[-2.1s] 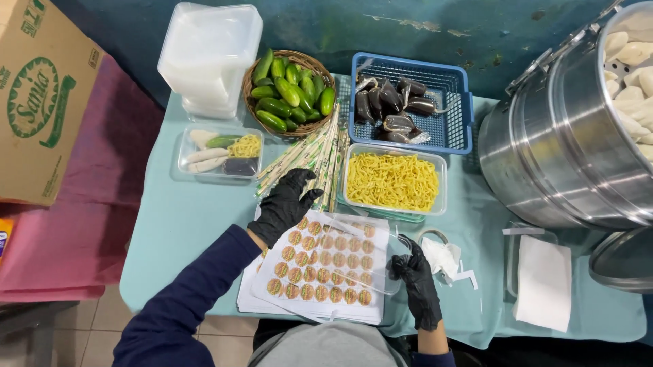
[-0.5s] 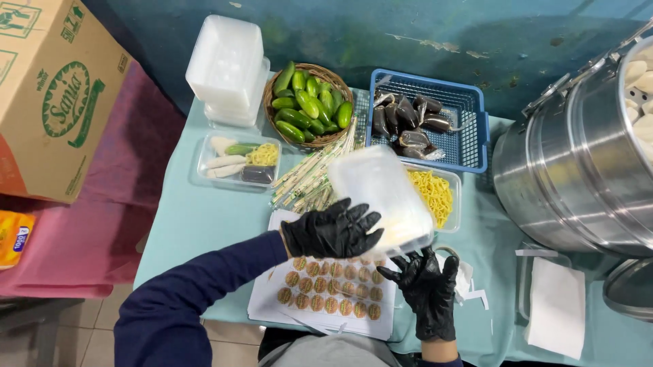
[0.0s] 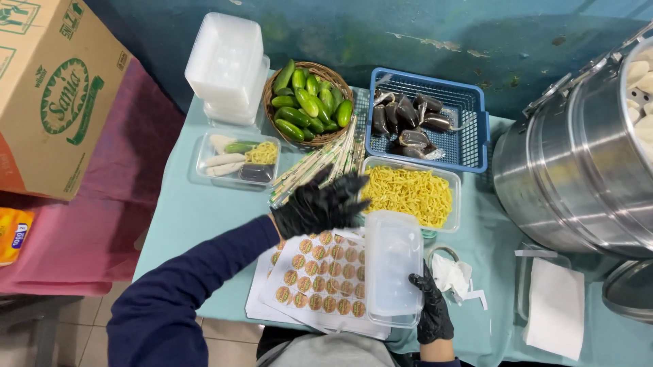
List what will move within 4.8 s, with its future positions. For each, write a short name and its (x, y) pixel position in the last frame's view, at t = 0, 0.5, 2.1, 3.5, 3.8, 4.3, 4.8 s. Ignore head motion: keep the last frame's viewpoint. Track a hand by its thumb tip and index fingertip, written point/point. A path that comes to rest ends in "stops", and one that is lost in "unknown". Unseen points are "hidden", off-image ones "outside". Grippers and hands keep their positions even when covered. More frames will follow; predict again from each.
clear plastic food container: (359, 273) (359, 273) (372, 268) (376, 264) stops
small stack of translucent containers: (394, 268) (402, 271) (480, 267) (238, 59) (239, 58) stops
left hand: (343, 222)/(361, 198) (250, 80)/(234, 88) (346, 287)/(346, 289) (231, 51)/(238, 48) (228, 59)/(238, 55) (330, 223)/(325, 203) (355, 261)/(343, 245)
right hand: (411, 278)/(412, 255) (420, 282)/(424, 259) (493, 289)/(496, 269) (425, 272)/(433, 247) (425, 272)/(428, 248) (460, 277)/(470, 264) (448, 276)/(454, 271)

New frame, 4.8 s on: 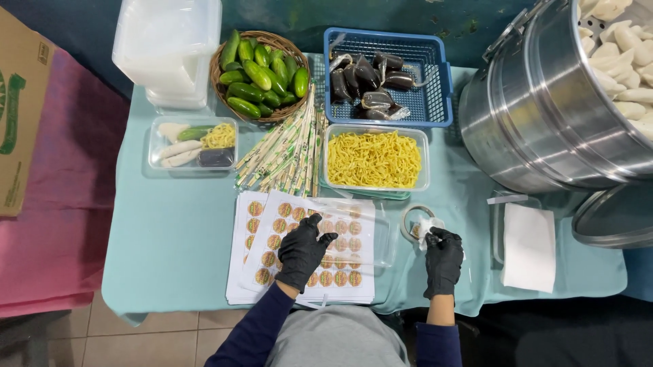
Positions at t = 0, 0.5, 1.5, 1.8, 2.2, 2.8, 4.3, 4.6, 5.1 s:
clear plastic food container: (355, 236) (351, 234) (365, 239) (372, 242) (371, 240) (361, 239) (353, 233) (361, 227) (358, 224)
crumpled white tissue: (428, 229) (439, 233) (384, 216) (339, 233) (337, 231) (362, 214) (364, 247) (326, 255) (336, 250)
left hand: (334, 234)/(320, 220) (328, 232)/(322, 211) (343, 272)/(341, 216) (348, 253)/(347, 221) (339, 267)/(339, 213) (338, 262)/(337, 212) (310, 230)/(327, 206) (316, 229)/(330, 202) (312, 230)/(322, 203)
right hand: (429, 235)/(434, 229) (441, 231)/(437, 223) (364, 254)/(368, 230) (355, 267)/(359, 249) (341, 266)/(346, 252) (365, 255)/(357, 240) (391, 264)/(364, 243) (343, 266)/(328, 252) (348, 264)/(338, 249)

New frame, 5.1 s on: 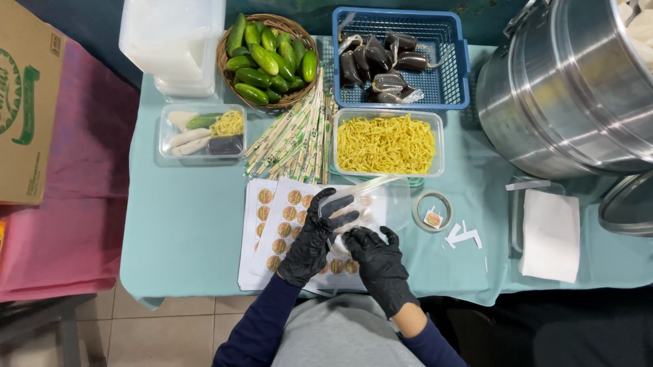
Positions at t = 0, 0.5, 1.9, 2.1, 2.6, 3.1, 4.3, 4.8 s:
crumpled white tissue: (343, 241) (370, 226) (380, 198) (345, 209) (345, 215) (348, 206) (349, 201) (337, 202)
left hand: (319, 221)/(330, 193) (317, 223)/(326, 197) (327, 213)/(336, 192) (329, 213)/(334, 190) (334, 219)/(341, 194) stops
right hand: (358, 255)/(347, 240) (396, 236)/(388, 227) (359, 242)/(339, 214) (365, 248)/(340, 215) (353, 252)/(340, 225) (351, 240)/(345, 211) (344, 224)/(352, 208) (333, 230)/(338, 210)

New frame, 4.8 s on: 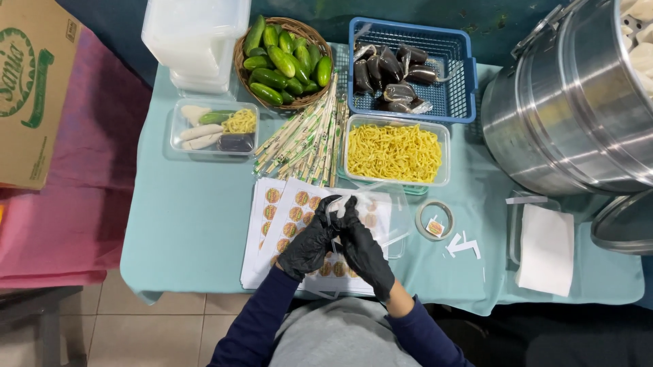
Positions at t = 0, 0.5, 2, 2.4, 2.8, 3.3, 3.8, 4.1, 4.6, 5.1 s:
crumpled white tissue: (344, 206) (332, 235) (347, 228) (355, 224) (383, 216) (367, 215) (370, 241) (354, 245) (357, 250) (393, 238)
left hand: (343, 222)/(338, 195) (321, 209)/(342, 198) (339, 220)/(347, 197) (347, 236)/(344, 208) (349, 239)/(357, 215) (322, 217)/(327, 204) (328, 212)/(340, 204) (328, 217)/(338, 203) (339, 218)/(347, 199) (330, 208)/(337, 190)
right hand: (338, 233)/(344, 214) (339, 265)/(327, 244) (340, 265)/(339, 234) (341, 256)/(356, 218) (359, 246)/(370, 216) (348, 241)/(355, 214) (364, 252)/(369, 228) (340, 272)/(346, 251) (356, 265)/(351, 248) (384, 232)/(375, 225)

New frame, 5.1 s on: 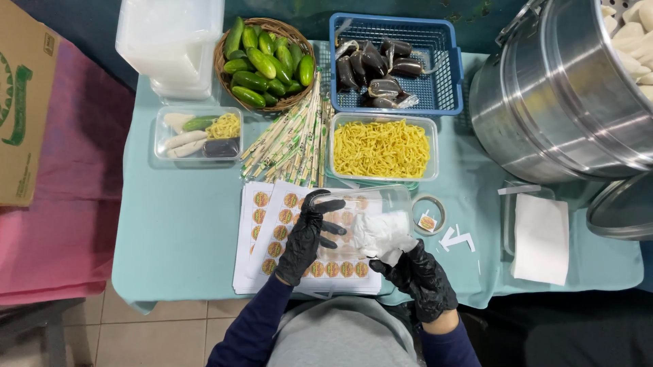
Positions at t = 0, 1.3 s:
clear plastic food container: (364, 219) (373, 230)
crumpled white tissue: (384, 234) (345, 215)
left hand: (318, 207)/(326, 189) (339, 216)/(346, 200)
right hand: (373, 229)/(366, 222) (340, 236)/(340, 220)

